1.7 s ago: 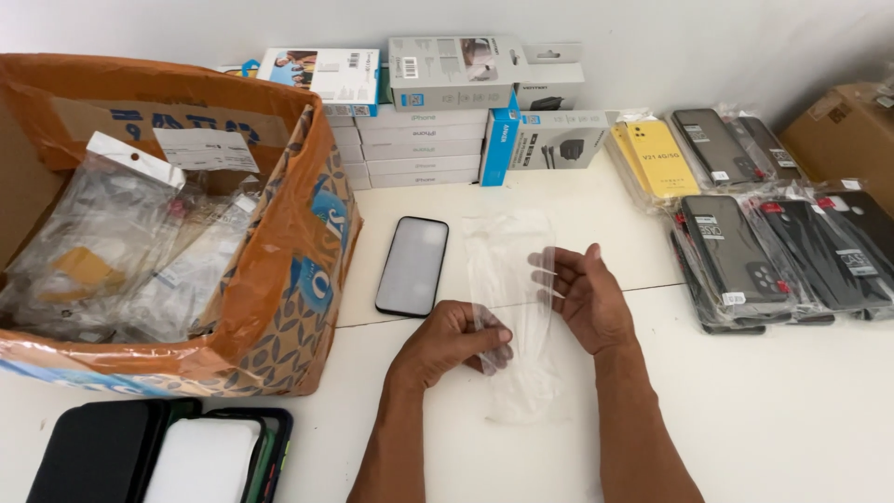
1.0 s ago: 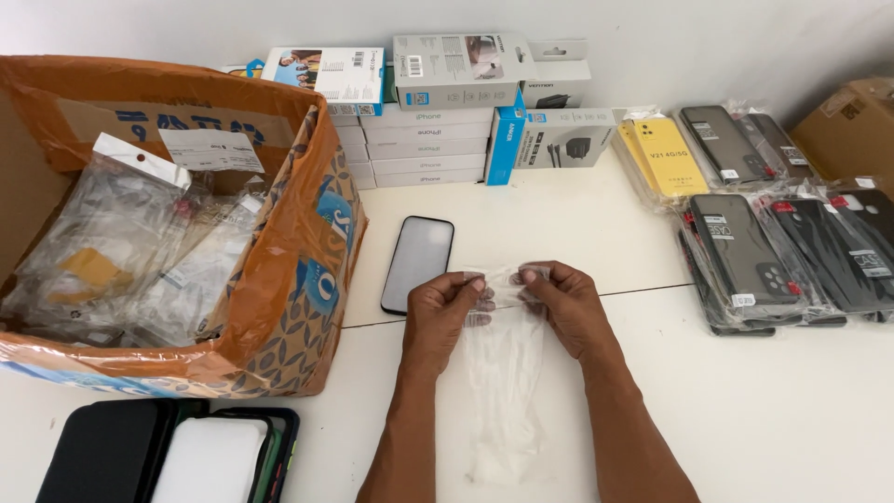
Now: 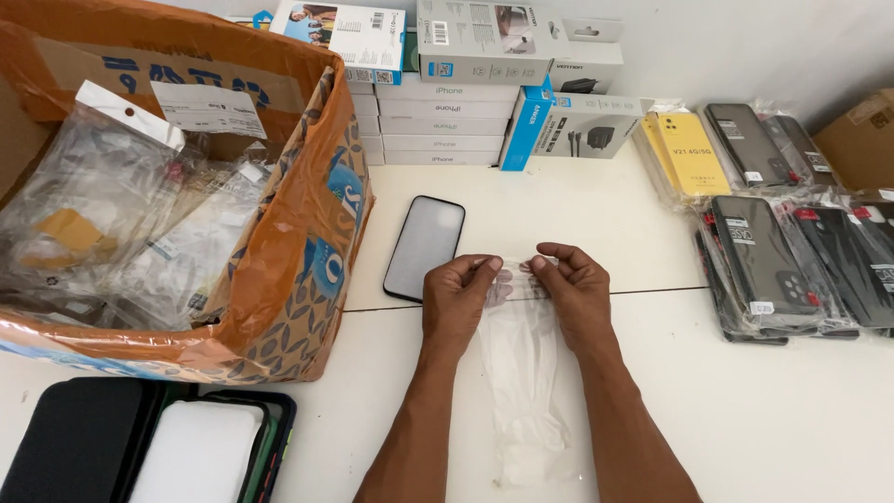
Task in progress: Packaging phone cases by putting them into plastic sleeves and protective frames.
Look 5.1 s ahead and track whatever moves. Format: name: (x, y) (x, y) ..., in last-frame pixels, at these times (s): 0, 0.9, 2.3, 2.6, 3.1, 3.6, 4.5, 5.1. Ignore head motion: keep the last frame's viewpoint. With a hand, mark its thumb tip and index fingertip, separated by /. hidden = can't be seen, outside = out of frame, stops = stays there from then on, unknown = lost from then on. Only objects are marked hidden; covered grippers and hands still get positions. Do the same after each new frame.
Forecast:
clear plastic sleeve: (527, 370) (511, 330) (448, 227) (459, 230) (440, 233) (438, 236) (426, 243) (423, 231)
left hand: (505, 261)/(509, 258) (523, 296)/(501, 250) (481, 248)/(474, 246) (493, 257)/(488, 256) (476, 247)/(477, 241) stops
right hand: (534, 260)/(537, 247) (545, 261)/(566, 235) (514, 281)/(530, 240) (539, 257)/(529, 247) (529, 264)/(554, 229) (502, 291)/(498, 278) (476, 312)/(481, 293) (552, 256)/(545, 251)

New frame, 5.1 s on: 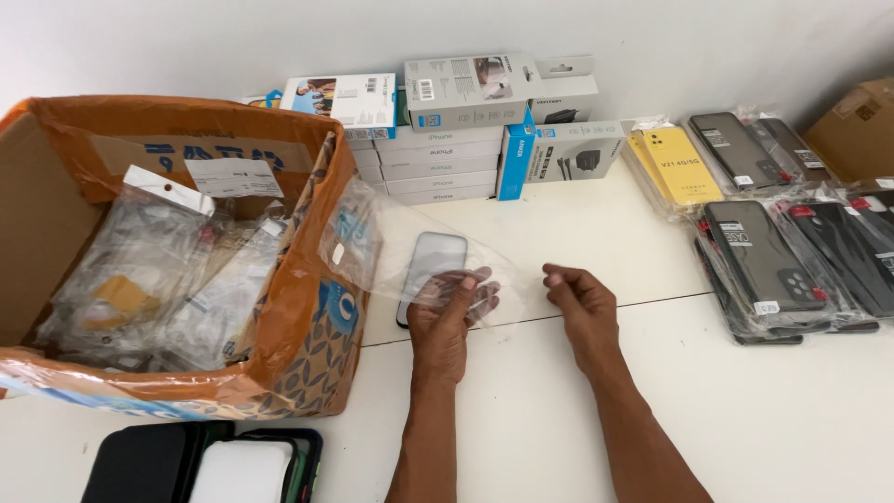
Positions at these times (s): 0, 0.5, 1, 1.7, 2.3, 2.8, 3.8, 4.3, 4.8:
clear plastic sleeve: (426, 265) (405, 259) (393, 256) (485, 302) (515, 371) (513, 382) (502, 374) (506, 361) (507, 375)
black-rimmed phone case with white insert: (432, 281) (432, 281) (440, 281) (580, 296) (592, 297) stops
left hand: (476, 275)/(473, 272) (442, 281)/(431, 279) (430, 285)/(425, 280) (506, 336)/(507, 336) (500, 429)/(483, 382) (509, 372)/(498, 327) (538, 457)/(526, 390) (495, 440)/(506, 424) (496, 432)/(493, 403)
right hand: (552, 277)/(546, 272) (490, 300)/(495, 290) (455, 307)/(466, 282) (611, 300)/(611, 281) (544, 319)/(559, 281) (515, 331)/(504, 317) (549, 444)/(540, 390) (554, 423)/(542, 413) (548, 426)/(541, 425)

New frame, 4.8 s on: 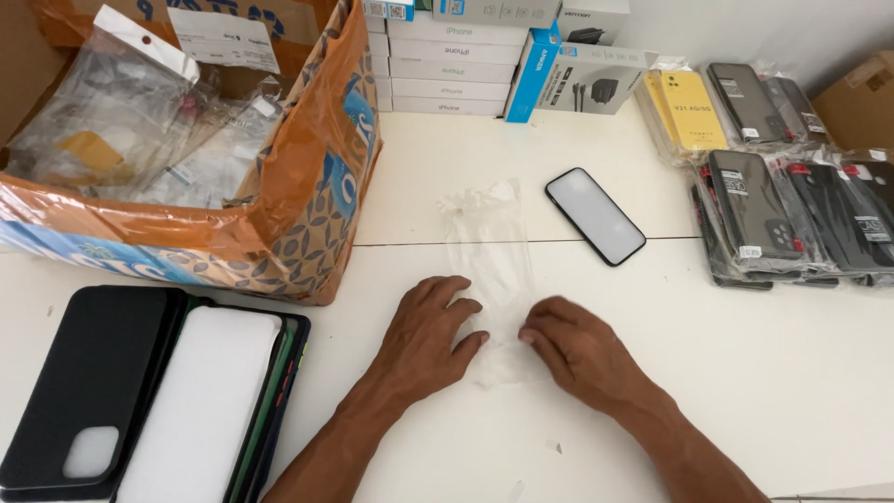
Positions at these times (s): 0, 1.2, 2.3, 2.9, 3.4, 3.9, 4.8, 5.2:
clear plastic sleeve: (494, 284) (496, 294) (489, 288) (464, 292) (453, 296) (445, 294) (461, 289) (461, 289)
left hand: (478, 334)/(477, 310) (466, 337)/(481, 323) (477, 335)/(490, 321) (487, 316)/(496, 320) (485, 327)/(505, 314) (479, 326)/(510, 294) (490, 331)/(517, 287) (482, 328)/(516, 278)
right hand: (529, 332)/(521, 333) (541, 304)/(532, 285) (560, 392)/(509, 353) (558, 352)/(546, 316) (536, 349)/(517, 329) (532, 378)/(507, 357) (513, 360)/(517, 305) (517, 350)/(519, 288)

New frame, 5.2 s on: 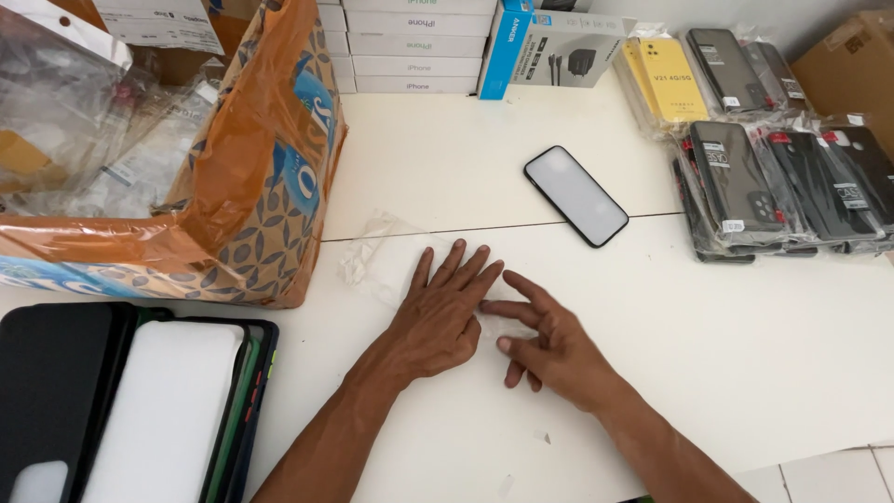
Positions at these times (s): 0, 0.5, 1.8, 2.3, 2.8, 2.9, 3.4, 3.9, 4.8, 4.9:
clear plastic sleeve: (441, 284) (443, 284) (455, 293) (455, 293) (464, 292) (465, 293) (469, 302) (464, 300) (471, 198) (460, 193)
left hand: (466, 323)/(499, 268) (456, 303)/(495, 257) (482, 329)/(483, 277) (478, 329)/(475, 273) (480, 309)/(466, 264) (444, 279)/(422, 245) (442, 276)/(423, 239) (440, 259)/(425, 240) (486, 214)/(486, 211) (477, 207)/(476, 202)
right hand: (503, 345)/(503, 279) (497, 337)/(510, 281) (545, 353)/(562, 304) (542, 324)/(544, 311) (556, 333)/(553, 338) (559, 337)/(554, 341) (575, 318)/(579, 306) (497, 248)/(505, 241) (506, 163)/(522, 146) (521, 183)/(543, 156)

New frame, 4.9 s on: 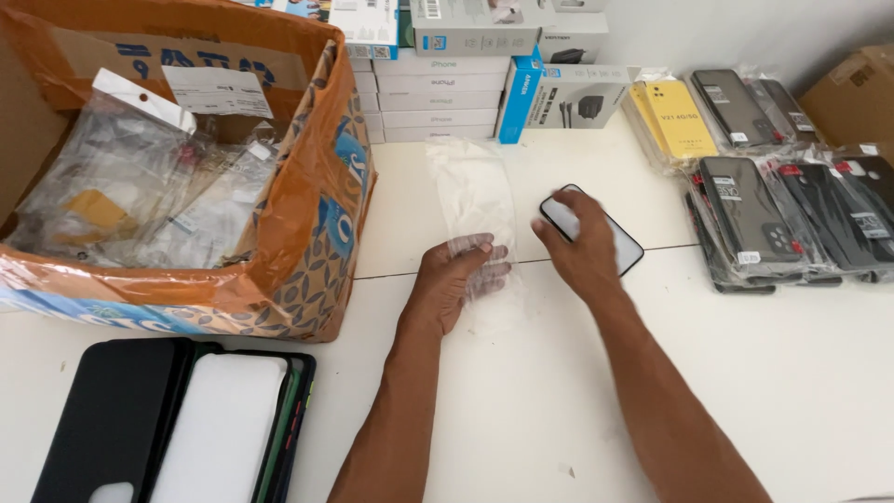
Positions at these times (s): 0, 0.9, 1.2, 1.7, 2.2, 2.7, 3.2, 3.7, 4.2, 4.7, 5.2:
clear plastic sleeve: (479, 231) (463, 223) (460, 220) (452, 218) (450, 217) (464, 225) (475, 225) (484, 221) (489, 231) (484, 227) (498, 233)
black-rimmed phone case with white insert: (592, 232) (582, 286) (551, 334) (544, 317) (518, 293) (496, 273) (487, 270) (484, 233) (488, 220) (482, 214) (497, 223)
left hand: (495, 243)/(494, 238) (478, 237)/(481, 228) (478, 234)/(481, 228) (467, 233)/(480, 230) (480, 233)/(486, 227) (487, 238)/(496, 233) (467, 230)/(484, 233) (489, 235)/(501, 241) (495, 246)/(505, 251) (493, 248)/(494, 259) (492, 270)/(502, 265)
right hand: (536, 220)/(556, 194) (608, 336)/(629, 263) (588, 386)/(593, 301) (566, 368)/(589, 288) (528, 344)/(564, 274) (496, 323)/(538, 255) (529, 322)/(531, 285) (517, 286)/(514, 255) (512, 259)/(510, 234) (530, 267)/(520, 248) (540, 279)/(517, 264)

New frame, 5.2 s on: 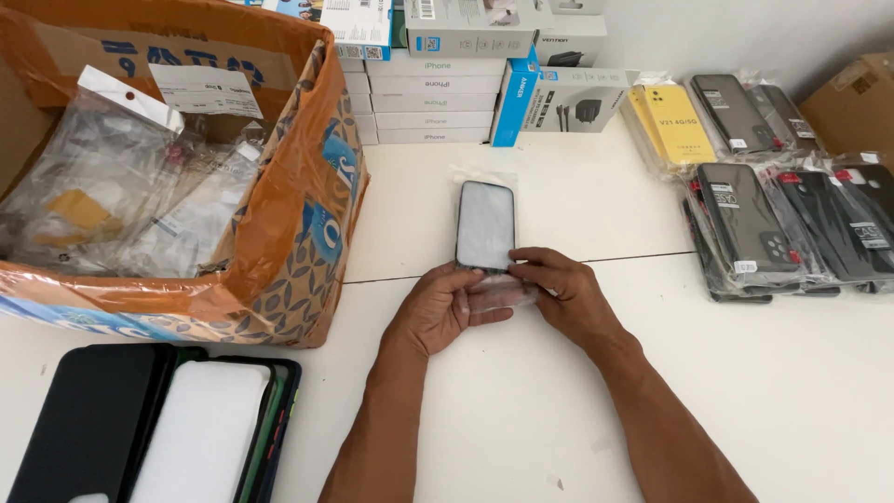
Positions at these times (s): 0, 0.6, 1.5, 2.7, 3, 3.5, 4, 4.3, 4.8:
clear plastic sleeve: (487, 238) (488, 239) (502, 229) (512, 225) (503, 222) (493, 236) (496, 231) (501, 237) (507, 239)
black-rimmed phone case with white insert: (486, 228) (486, 234) (502, 223) (512, 215) (503, 212) (493, 234) (499, 238) (504, 244) (509, 244)
left hand: (481, 275)/(492, 270) (482, 270)/(458, 257) (483, 290)/(477, 257) (491, 277)/(484, 254) (490, 277)/(482, 252) (486, 274)/(476, 258) (495, 281)/(494, 275) (489, 271)/(489, 272) (492, 258)/(491, 260)
right hand: (530, 285)/(506, 269) (546, 281)/(524, 272) (531, 280)/(527, 255) (530, 281)/(535, 248) (534, 275)/(538, 243) (528, 286)/(518, 275) (536, 274)/(529, 272) (530, 272)/(528, 260) (538, 263)/(536, 260)

